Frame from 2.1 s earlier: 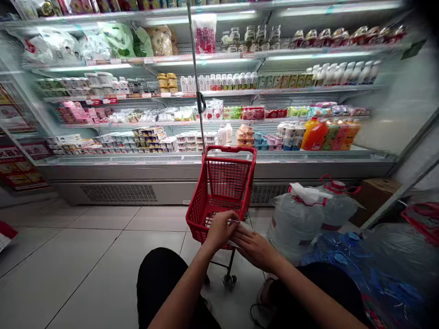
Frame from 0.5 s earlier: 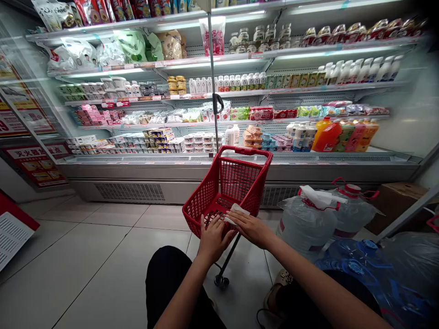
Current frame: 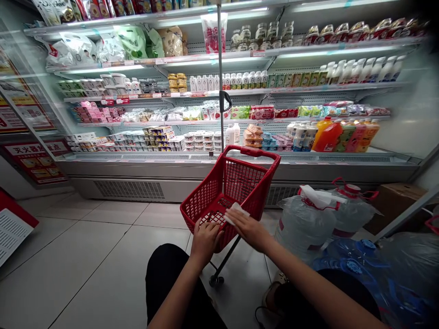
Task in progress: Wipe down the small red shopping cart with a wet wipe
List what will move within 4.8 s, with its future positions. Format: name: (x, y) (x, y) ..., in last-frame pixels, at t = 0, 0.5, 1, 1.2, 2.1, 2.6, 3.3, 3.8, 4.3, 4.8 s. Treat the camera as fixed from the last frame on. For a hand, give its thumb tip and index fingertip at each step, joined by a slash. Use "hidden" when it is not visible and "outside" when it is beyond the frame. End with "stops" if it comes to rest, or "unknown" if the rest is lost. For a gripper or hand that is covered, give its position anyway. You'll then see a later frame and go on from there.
white wet wipe: (236, 213) (250, 200) (246, 205) (246, 206) (244, 220) (243, 217) (241, 212) (244, 210) (254, 202) (244, 208)
left hand: (221, 230)/(223, 229) (220, 235)/(223, 222) (215, 242)/(218, 220) (218, 241)/(217, 226) (234, 226)/(235, 219) (241, 222)/(236, 207) (236, 227)/(232, 209) (234, 229)/(232, 210) stops
right hand: (235, 225)/(224, 214) (247, 210)/(239, 199) (244, 218)/(235, 206) (244, 218)/(238, 204) (239, 230)/(244, 215) unknown

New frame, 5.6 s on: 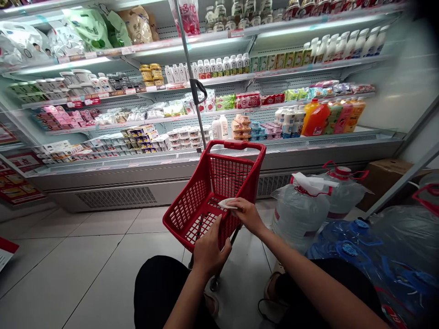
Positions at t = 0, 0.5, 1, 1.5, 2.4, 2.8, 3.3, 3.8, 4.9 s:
small red shopping cart: (217, 197) (217, 197) (216, 196) (215, 196) (219, 197) (226, 197) (232, 196) (229, 195) (223, 193)
white wet wipe: (228, 204) (229, 203) (234, 196) (226, 212) (235, 227) (248, 232) (266, 230) (261, 227) (245, 228)
left hand: (225, 239)/(221, 215) (225, 236)/(217, 210) (223, 235)/(218, 208) (222, 236)/(218, 211) (225, 245)/(219, 213) (224, 240)/(214, 210) (242, 238)/(236, 210) (230, 236)/(231, 210) (235, 230)/(235, 210)
right hand: (232, 206)/(227, 204) (232, 208)/(226, 207) (237, 200)/(231, 199) (227, 218)/(221, 217) (238, 234)/(229, 232) (254, 239)/(243, 231) (268, 241)/(259, 228) (263, 237)/(254, 224) (248, 238)/(236, 226)

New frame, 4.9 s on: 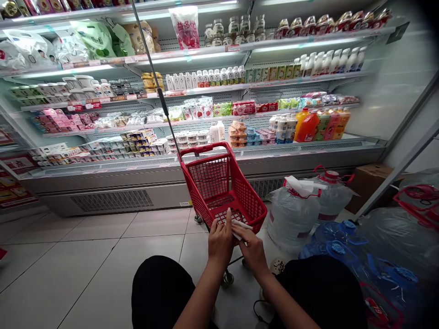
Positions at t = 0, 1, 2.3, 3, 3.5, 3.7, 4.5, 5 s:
small red shopping cart: (219, 194) (216, 197) (214, 202) (210, 204) stops
white wet wipe: (240, 227) (245, 221) (263, 215) (266, 214) (265, 209) (262, 209) (254, 205) (268, 203)
left hand: (231, 229)/(230, 209) (230, 233)/(231, 214) (229, 221)/(235, 204) (232, 224)/(242, 206) (231, 226)/(239, 206) (234, 226)/(240, 205) (225, 223)/(227, 204) (224, 225)/(228, 203)
right hand: (242, 237)/(232, 225) (249, 230)/(239, 220) (262, 223)/(255, 212) (264, 226)/(258, 213) (267, 222)/(260, 207) (264, 221)/(258, 207) (255, 217)/(249, 203) (269, 215)/(262, 202)

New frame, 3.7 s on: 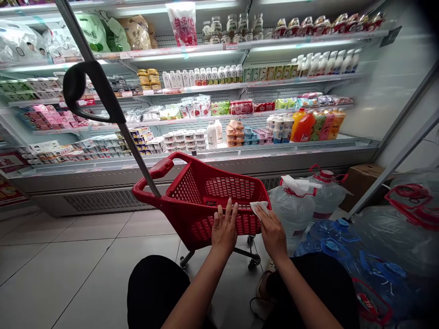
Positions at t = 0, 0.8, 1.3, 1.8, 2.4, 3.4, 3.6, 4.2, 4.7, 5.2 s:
white wet wipe: (259, 208) (251, 204) (265, 202) (237, 205) (236, 206) (230, 208) (245, 205) (225, 207) (230, 215) (227, 216)
left hand: (231, 225)/(237, 204) (221, 223)/(224, 203) (221, 225)/(224, 202) (224, 224)/(226, 202) (224, 224)/(228, 202) (221, 225)/(221, 206) (217, 226)/(219, 205) (221, 225)/(231, 206) (226, 222)/(233, 210) (223, 227)/(232, 212)
right hand: (260, 221)/(254, 206) (252, 216)/(246, 203) (265, 214)/(259, 201) (243, 218)/(233, 204) (242, 218)/(233, 204) (236, 221)/(225, 207) (248, 218)/(239, 205) (229, 223)/(218, 214) (240, 219)/(237, 202) (237, 221)/(237, 203)

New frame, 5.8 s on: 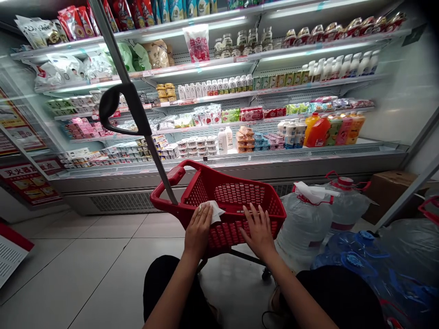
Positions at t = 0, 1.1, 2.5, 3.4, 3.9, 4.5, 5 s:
small red shopping cart: (222, 209) (221, 210) (210, 205) (207, 201) (211, 200) (219, 198) (223, 199)
white wet wipe: (213, 212) (194, 207) (214, 213) (222, 218) (226, 232) (227, 229) (208, 226)
left hand: (206, 221)/(213, 206) (189, 217)/(196, 201) (209, 225)/(215, 208) (216, 230)/(223, 214) (218, 244)/(228, 228) (220, 241)/(229, 223) (206, 237)/(210, 219)
right hand: (241, 226)/(243, 207) (232, 233)/(229, 212) (251, 228)/(246, 224) (243, 223)/(245, 217) (241, 227)/(243, 222) (241, 238)/(240, 217) (238, 246)/(234, 221)

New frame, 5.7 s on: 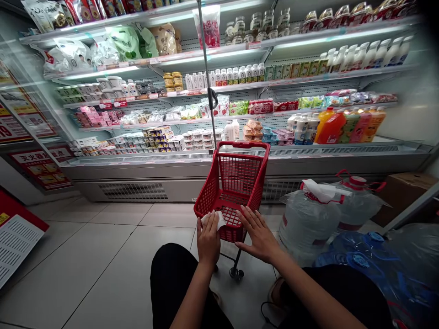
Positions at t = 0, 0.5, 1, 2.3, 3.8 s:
white wet wipe: (215, 219) (231, 227) (220, 222) (234, 229) (240, 233)
left hand: (215, 230)/(219, 213) (226, 237)/(235, 221) (221, 231)/(226, 215) (229, 239)/(240, 222) (240, 245)/(243, 224)
right hand: (238, 241)/(238, 213) (243, 238)/(236, 214) (241, 237)/(236, 213) (245, 237)/(239, 211) (252, 233)/(240, 224)

